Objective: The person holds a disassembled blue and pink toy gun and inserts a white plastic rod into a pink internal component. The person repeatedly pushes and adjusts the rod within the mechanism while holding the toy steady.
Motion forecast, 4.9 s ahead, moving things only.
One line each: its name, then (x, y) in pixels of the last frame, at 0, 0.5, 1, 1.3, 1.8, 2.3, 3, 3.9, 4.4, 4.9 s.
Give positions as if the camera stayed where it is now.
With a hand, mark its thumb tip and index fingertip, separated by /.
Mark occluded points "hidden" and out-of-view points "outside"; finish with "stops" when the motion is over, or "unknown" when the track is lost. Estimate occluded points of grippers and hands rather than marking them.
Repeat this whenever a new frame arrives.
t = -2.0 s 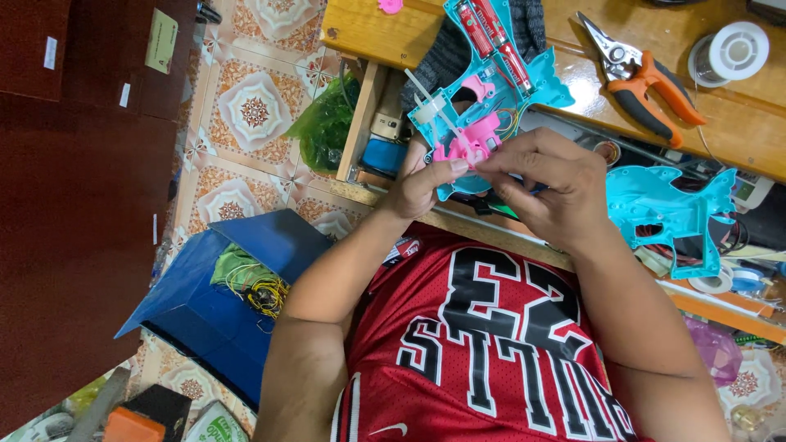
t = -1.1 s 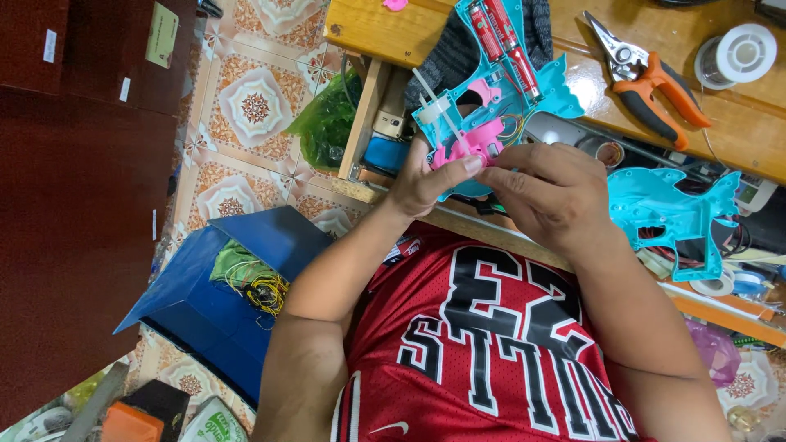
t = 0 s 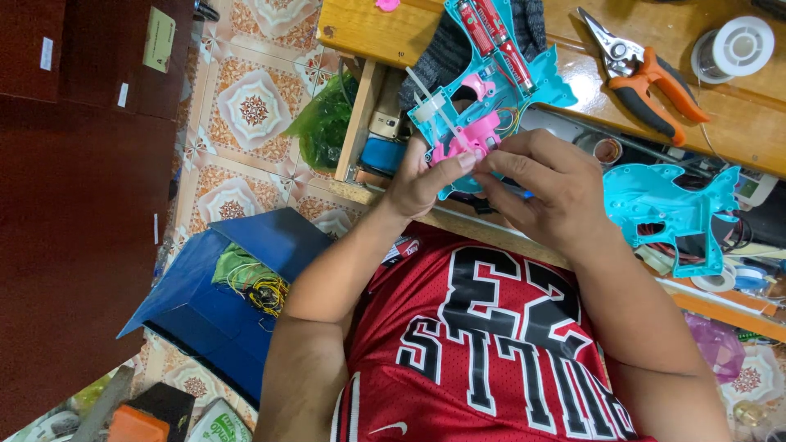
blue and pink toy gun half with batteries: (493, 96) (488, 89) (479, 81) (476, 79) (474, 82) (472, 83) (483, 92) stops
thin white plastic rod: (445, 118) (440, 116) (439, 117) (435, 116) (429, 114) (426, 113) (436, 118) (438, 111) stops
left hand: (472, 156)/(461, 119) (468, 159)/(457, 113) (479, 159)/(466, 101) (480, 163)/(468, 103) (480, 151)/(461, 98) (469, 144)/(459, 100) (477, 148)/(463, 104) (471, 153)/(466, 113) (470, 151)/(463, 108) (473, 151)/(464, 101)
right hand: (477, 170)/(475, 167) (481, 167)/(482, 163) (484, 154)/(484, 151) (484, 152)/(484, 146) (475, 158)/(477, 151) (469, 162)/(472, 152) (480, 162)/(476, 166) (480, 158)/(487, 147) (480, 156)/(483, 151) (481, 157)/(479, 148)

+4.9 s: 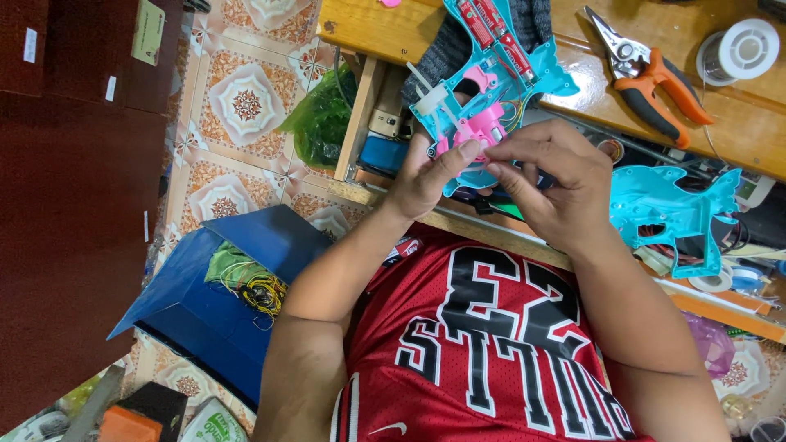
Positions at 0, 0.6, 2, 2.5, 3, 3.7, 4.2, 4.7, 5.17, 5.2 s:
blue and pink toy gun half with batteries: (494, 88) (499, 94) (497, 100) (498, 99) (498, 101) (439, 131) (486, 86) (502, 77) (503, 85) (502, 84)
thin white plastic rod: (447, 110) (452, 112) (451, 113) (450, 113) (453, 115) (409, 152) (458, 118) (469, 115) (463, 112) (462, 112)
left hand: (479, 152)/(469, 100) (479, 156)/(473, 114) (466, 153)/(457, 119) (473, 160)/(462, 123) (473, 161)/(461, 119) (432, 172)/(424, 140) (471, 153)/(456, 100) (485, 151)/(470, 89) (486, 145)/(472, 88) (486, 143)/(472, 88)
right hand: (488, 159)/(487, 150) (491, 160)/(488, 162) (489, 167)/(482, 167) (490, 167)/(482, 166) (487, 167)/(478, 161) (439, 185)/(440, 173) (488, 166)/(494, 146) (509, 159)/(509, 147) (497, 159)/(498, 157) (496, 159)/(497, 158)

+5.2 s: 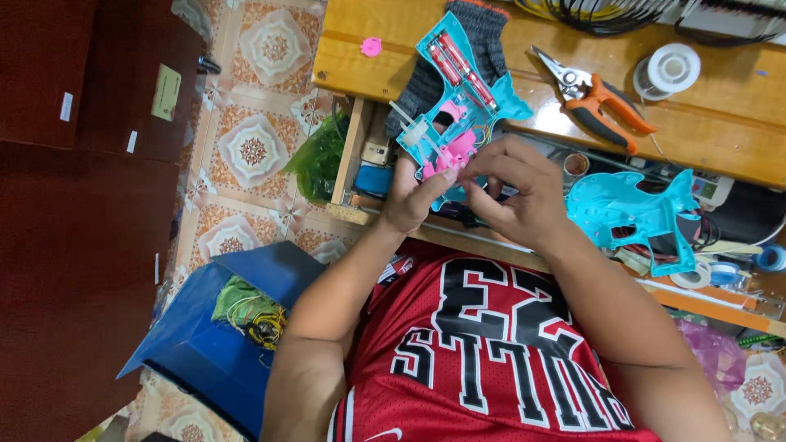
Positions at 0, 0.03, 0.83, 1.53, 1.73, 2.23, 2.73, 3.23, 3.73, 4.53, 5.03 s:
blue and pink toy gun half with batteries: (465, 119) (464, 118) (478, 61) (483, 71) (479, 76) (481, 72) (485, 78) (476, 72) (472, 71) (459, 66) (463, 66)
thin white plastic rod: (429, 141) (428, 141) (433, 89) (441, 89) (438, 90) (441, 94) (443, 93) (434, 91) (430, 91) (423, 102) (425, 98)
left hand: (455, 168)/(441, 123) (455, 167)/(441, 123) (472, 125)/(458, 73) (461, 127)/(453, 80) (458, 130)/(451, 83) (467, 124)/(463, 80) (476, 125)/(468, 85) (477, 124)/(459, 80) (482, 130)/(455, 77) (463, 124)/(433, 76) (461, 125)/(444, 76)
right hand: (461, 178)/(460, 175) (460, 178)/(459, 176) (477, 130)/(480, 133) (485, 134)/(483, 130) (487, 132)/(480, 132) (490, 130)/(478, 128) (497, 134)/(479, 144) (492, 134)/(477, 137) (484, 130)/(479, 143) (474, 145)/(478, 137) (473, 142)/(474, 133)

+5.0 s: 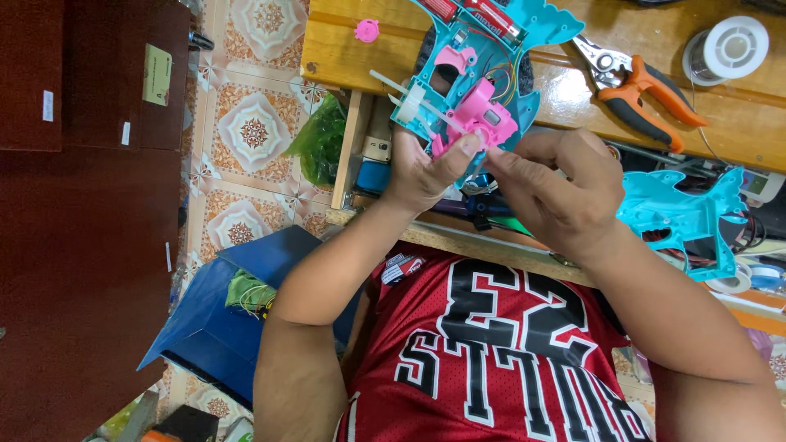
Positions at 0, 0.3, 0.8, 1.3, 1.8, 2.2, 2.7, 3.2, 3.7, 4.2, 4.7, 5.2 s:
blue and pink toy gun half with batteries: (479, 65) (491, 67) (502, 75) (502, 75) (504, 77) (504, 76) (502, 75) (498, 73) (497, 70) (496, 71) (496, 70) (505, 77)
thin white plastic rod: (434, 110) (444, 107) (455, 107) (454, 104) (455, 105) (455, 105) (454, 104) (450, 103) (448, 102) (448, 103) (447, 104) (465, 119)
left hand: (476, 137)/(455, 76) (485, 138)/(464, 81) (492, 142)/(470, 92) (488, 140)/(473, 83) (491, 143)/(480, 87) (490, 142)/(477, 86) (488, 142)/(475, 86) (485, 137)/(469, 80) (485, 136)/(471, 80) (484, 134)/(468, 75) (486, 138)/(473, 81) (503, 141)/(470, 93)
right hand: (490, 161)/(493, 153) (505, 159)/(498, 160) (499, 169)/(485, 159) (498, 168)/(489, 154) (497, 170)/(488, 156) (492, 169)/(496, 157) (485, 162)/(507, 152) (481, 169)/(504, 151) (504, 152)/(511, 149) (497, 163)/(503, 159) (496, 163)/(501, 158) (522, 157)/(525, 145)

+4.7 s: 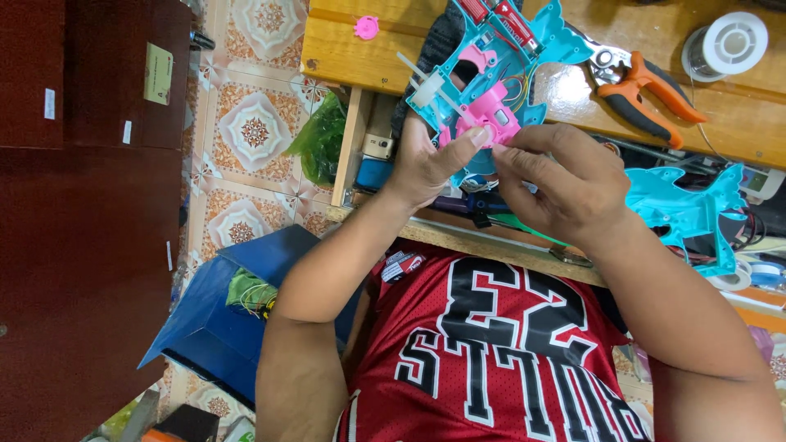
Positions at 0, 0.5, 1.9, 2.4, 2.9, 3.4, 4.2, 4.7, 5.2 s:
blue and pink toy gun half with batteries: (495, 66) (504, 73) (540, 149) (540, 145) (541, 141) (539, 135) (505, 82) (510, 86) (515, 93)
thin white plastic rod: (446, 99) (464, 115) (488, 141) (484, 115) (482, 107) (478, 106) (439, 102) (445, 100) (454, 99)
left hand: (485, 133)/(472, 78) (502, 137)/(469, 90) (494, 181)/(510, 125) (493, 178)/(508, 120) (493, 178)/(506, 118) (492, 174)/(501, 117) (484, 129)/(474, 88) (496, 141)/(482, 92) (498, 141)/(484, 88)
right hand: (495, 158)/(500, 154) (521, 152)/(524, 141) (475, 82)/(452, 57) (472, 41)/(453, 25) (473, 24)/(459, 12) (462, 37)/(459, 21) (482, 186)/(494, 167) (495, 172)/(497, 163) (509, 166)/(499, 167)

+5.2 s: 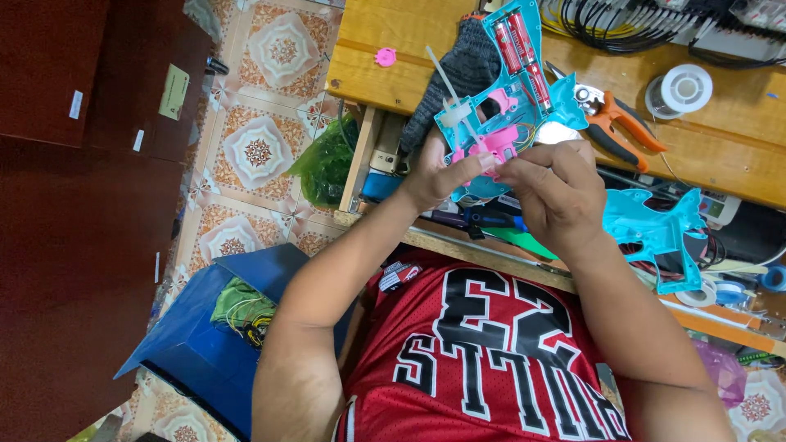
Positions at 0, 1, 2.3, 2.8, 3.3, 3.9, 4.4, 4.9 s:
left hand: (496, 154)/(484, 110) (489, 154)/(483, 116) (489, 155)/(484, 116) (489, 157)/(483, 123) (494, 150)/(486, 119) (496, 153)/(484, 125) (480, 146)/(481, 103) (483, 151)/(485, 107)

